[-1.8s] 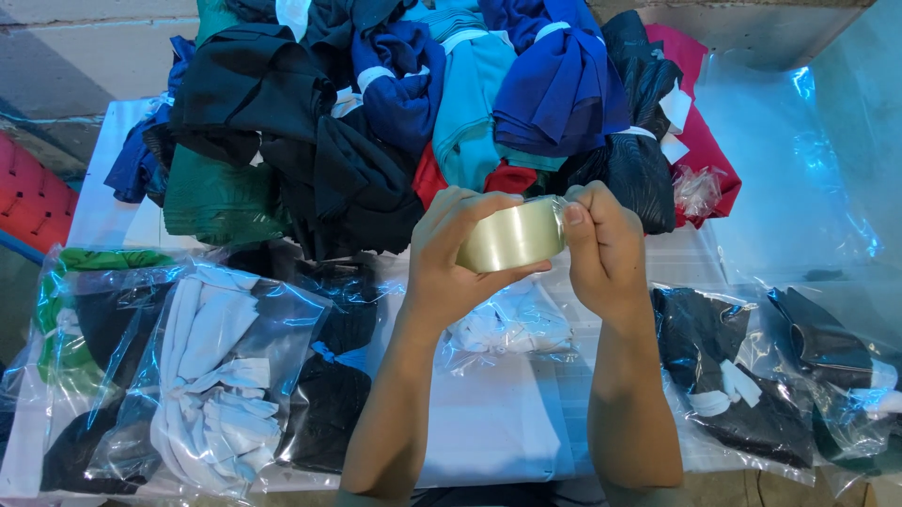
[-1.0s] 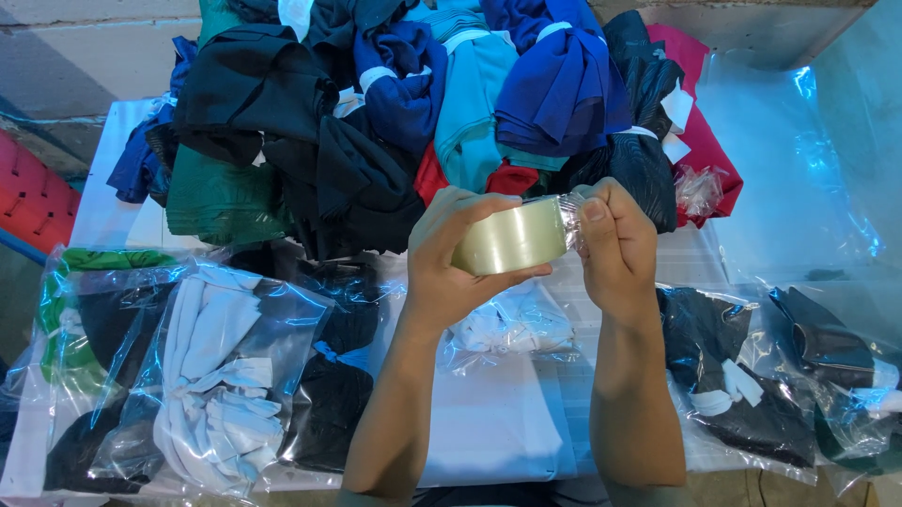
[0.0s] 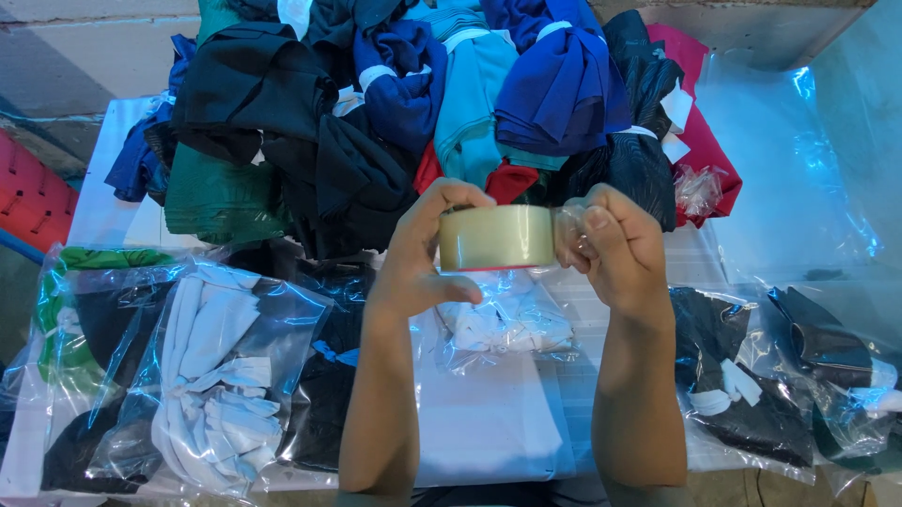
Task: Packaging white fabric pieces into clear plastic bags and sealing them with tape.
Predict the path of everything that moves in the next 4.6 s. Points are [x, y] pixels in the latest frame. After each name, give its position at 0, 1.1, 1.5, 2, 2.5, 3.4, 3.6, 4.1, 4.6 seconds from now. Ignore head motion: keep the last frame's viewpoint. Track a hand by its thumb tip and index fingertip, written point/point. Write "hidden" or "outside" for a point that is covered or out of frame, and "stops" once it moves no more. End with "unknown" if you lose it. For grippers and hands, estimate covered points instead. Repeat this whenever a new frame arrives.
roll of clear packing tape: [496, 238] [512, 310] [504, 259] [511, 259] [513, 260] [499, 281] [501, 282] [508, 287] [502, 295]
crumpled scrap of clear tape: [572, 235] [548, 259] [627, 220] [691, 188] [697, 176] hidden hidden hidden hidden
left hand: [489, 305]/[483, 209] [540, 290]/[546, 284] [525, 260]/[523, 251] [532, 257]/[530, 249] [533, 249]/[530, 243] [503, 199]/[509, 240] [501, 194]/[513, 234] [513, 198]/[523, 233] [494, 187]/[510, 222]
right hand: [591, 217]/[583, 242] [555, 249]/[555, 271] [732, 157]/[723, 182] [713, 175]/[707, 192] [678, 179]/[682, 190] [479, 296]/[483, 241] [479, 293]/[487, 237] [488, 298]/[499, 244] [481, 320]/[482, 250]

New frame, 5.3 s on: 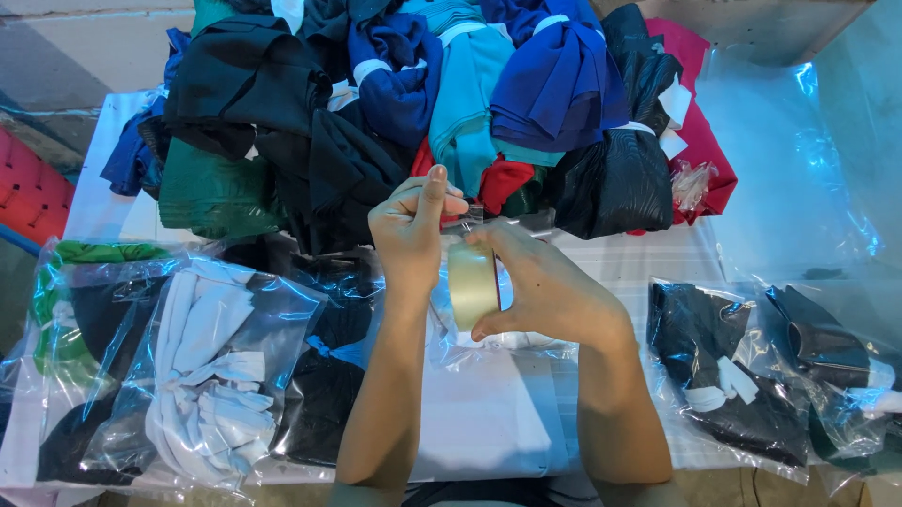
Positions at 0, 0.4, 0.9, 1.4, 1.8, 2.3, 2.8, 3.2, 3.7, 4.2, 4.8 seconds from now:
roll of clear packing tape: [474, 287] [472, 291] [497, 304] [528, 322] [541, 304] [531, 304] [511, 296] [478, 261] [456, 251] [461, 240] [481, 255]
black thread snips: [537, 245] [537, 245] [537, 245] [537, 245] [537, 245] [537, 245] [537, 245] [537, 245] [502, 248] [561, 247] [536, 229]
strip of clear tape: hidden hidden hidden hidden hidden [566, 208] [545, 208] [499, 187] [456, 169] [466, 180] [496, 190]
left hand: [437, 170]/[465, 200] [436, 172]/[462, 200] [517, 218]/[516, 239] [517, 282]/[476, 272] [546, 276]/[532, 241] [565, 271]/[581, 259] [543, 288]/[557, 257] [504, 232]/[511, 232] [445, 193]/[481, 210] [454, 197]/[481, 205] [500, 211]/[517, 214]
right hand: [470, 340]/[466, 241] [467, 352]/[458, 227] [486, 247]/[481, 240] [521, 271]/[522, 281] [563, 248]/[570, 240] [568, 209]/[574, 223] [542, 208]/[552, 220] [544, 244]/[539, 203] [511, 267]/[504, 240] [565, 263]/[557, 228] [536, 239]/[526, 209]

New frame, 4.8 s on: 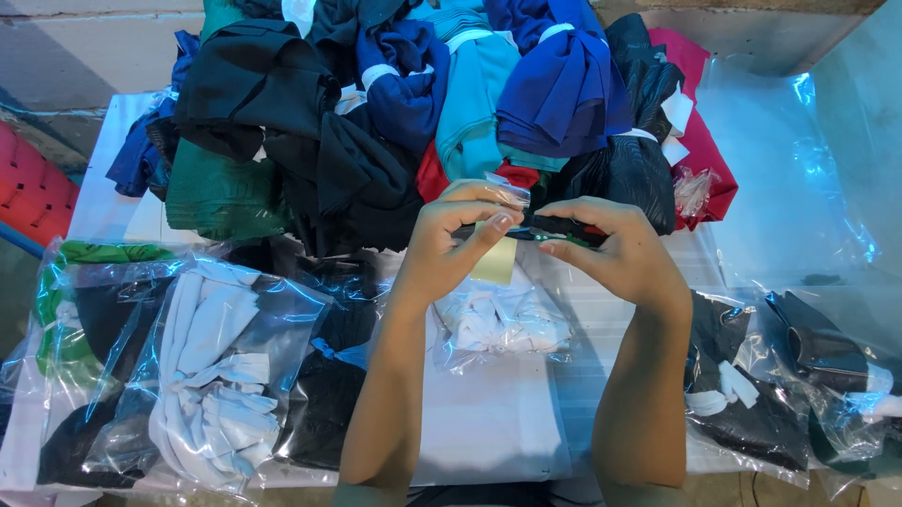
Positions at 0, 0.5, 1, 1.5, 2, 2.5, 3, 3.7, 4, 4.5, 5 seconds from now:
roll of clear packing tape: [492, 256] [511, 268] [511, 268] [511, 268] [511, 268] [511, 268] [511, 268] [511, 268] [535, 287] [625, 288] [636, 287]
black thread snips: [547, 231] [550, 218] [533, 307] [533, 307] [533, 307] [533, 307] [533, 307] [570, 300] [538, 276] [626, 270] [639, 285]
strip of clear tape: [506, 193] [478, 160] [491, 168] [550, 190] [560, 193] [440, 243] [448, 238] [455, 240] [468, 240] [463, 242] [458, 246]
left hand: [510, 213]/[525, 217] [479, 200]/[508, 188] [499, 196]/[522, 186] [468, 174]/[469, 192] [517, 200]/[495, 156] [492, 240]/[499, 211] [495, 237]/[493, 217] [497, 259]/[486, 244] [521, 261]/[516, 237] [482, 276]/[488, 241] [463, 281]/[475, 251]
right hand: [543, 242]/[534, 212] [548, 228]/[539, 203] [526, 250]/[535, 197] [562, 202]/[558, 211] [577, 199]/[566, 183] [467, 260]/[450, 259] [552, 267]/[537, 251] [547, 308]/[552, 307] [535, 284]/[541, 291] [624, 282]/[641, 269] [524, 240]/[508, 235]

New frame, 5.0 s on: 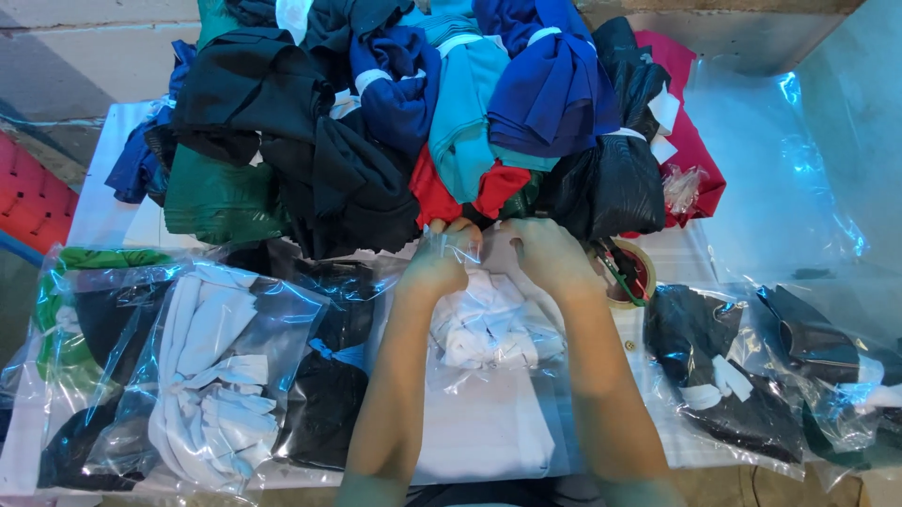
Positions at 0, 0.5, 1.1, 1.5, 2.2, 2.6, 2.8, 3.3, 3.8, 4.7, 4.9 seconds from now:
small clear bag of white fabric pieces: [489, 313] [485, 304] [521, 260] [521, 253] [494, 277] [496, 296] [498, 300] [488, 280] [490, 288] stops
strip of clear tape: [452, 246] [370, 234] [394, 225] [399, 229] [391, 225] [426, 234] [438, 240] [553, 181] [507, 249] stops
left hand: [458, 282]/[470, 252] [466, 255]/[461, 233] [480, 223]/[458, 187] [486, 213]/[466, 228] [475, 247]/[489, 217] [479, 271]/[468, 249] [493, 266]/[490, 249] [471, 240]/[487, 209] [483, 260]/[492, 242] [490, 267]/[487, 252] [487, 266]/[489, 257]
right hand: [517, 239]/[501, 234] [536, 258]/[530, 264] [587, 210]/[571, 207] [584, 208]/[574, 198] [567, 199]/[563, 177] [463, 244]/[445, 238] [462, 238]/[455, 239] [570, 187]/[563, 188] [513, 234]/[510, 231] [531, 240]/[524, 242] [527, 246]/[525, 247]

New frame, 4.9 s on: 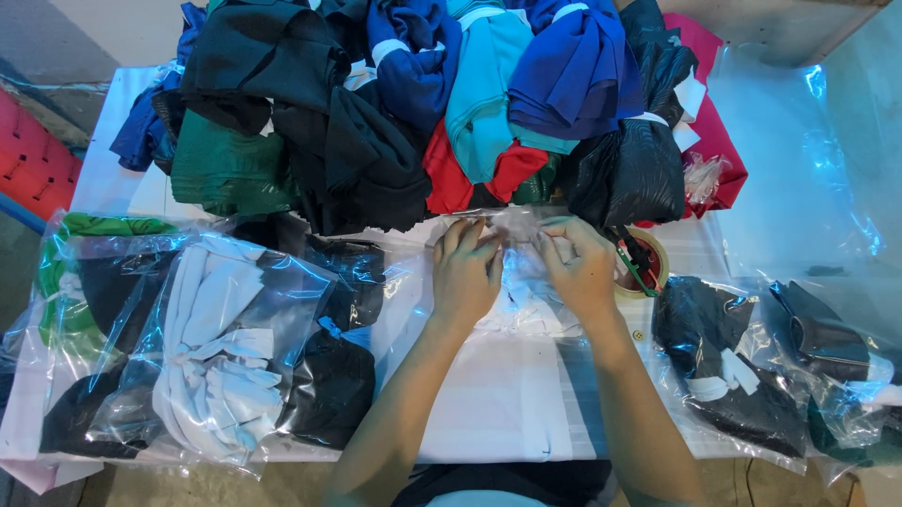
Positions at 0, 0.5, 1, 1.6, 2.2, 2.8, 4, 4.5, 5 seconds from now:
small clear bag of white fabric pieces: [510, 276] [511, 275] [506, 274] [507, 276] [502, 274] [513, 282] [509, 279] [512, 265] [509, 195]
left hand: [499, 251]/[500, 242] [496, 251]/[502, 240] [497, 249]/[500, 238] [498, 252]/[502, 239] [487, 249]/[499, 236] [514, 267]/[514, 242] [567, 342]/[527, 254] [497, 299]/[501, 252] [477, 257]/[474, 240]
right hand: [541, 231]/[540, 233] [523, 260]/[524, 267] [520, 284]/[521, 291] [534, 296]/[518, 297] [507, 267]/[502, 263] [526, 291]/[518, 252] [557, 261]/[525, 240] [634, 249]/[617, 232] [621, 231]/[560, 209]

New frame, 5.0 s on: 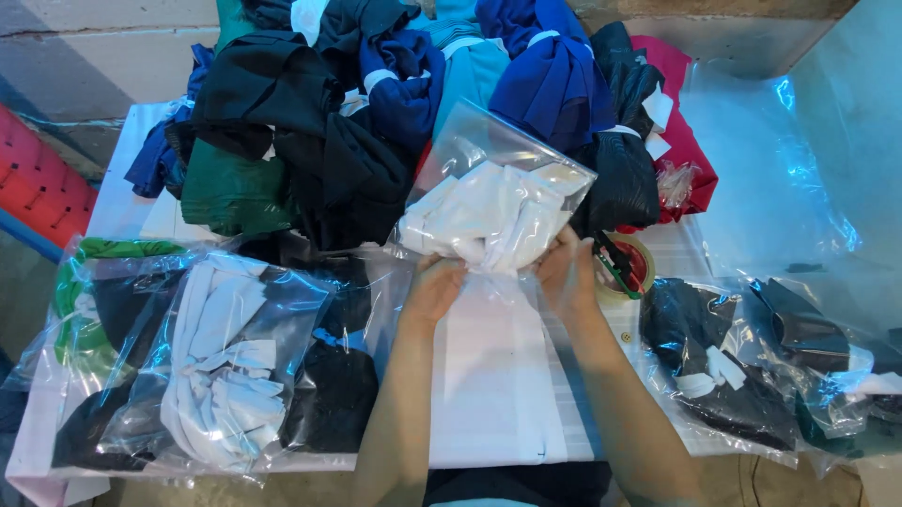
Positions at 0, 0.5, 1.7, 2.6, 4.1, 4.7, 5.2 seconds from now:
small clear bag of white fabric pieces: [493, 201] [505, 225] [506, 230] [530, 224] [490, 222] [445, 233] [498, 214]
left hand: [467, 261]/[463, 245] [471, 235]/[453, 219] [425, 224]/[436, 238] [476, 250]/[479, 212] [442, 219]/[444, 224] [424, 239]/[454, 201] [377, 233]/[459, 205]
right hand: [597, 229]/[542, 213] [546, 241]/[549, 217] [555, 235]/[550, 234] [561, 262]/[557, 240] [546, 236]/[541, 249] [529, 262]/[539, 216] [571, 227]/[559, 242]

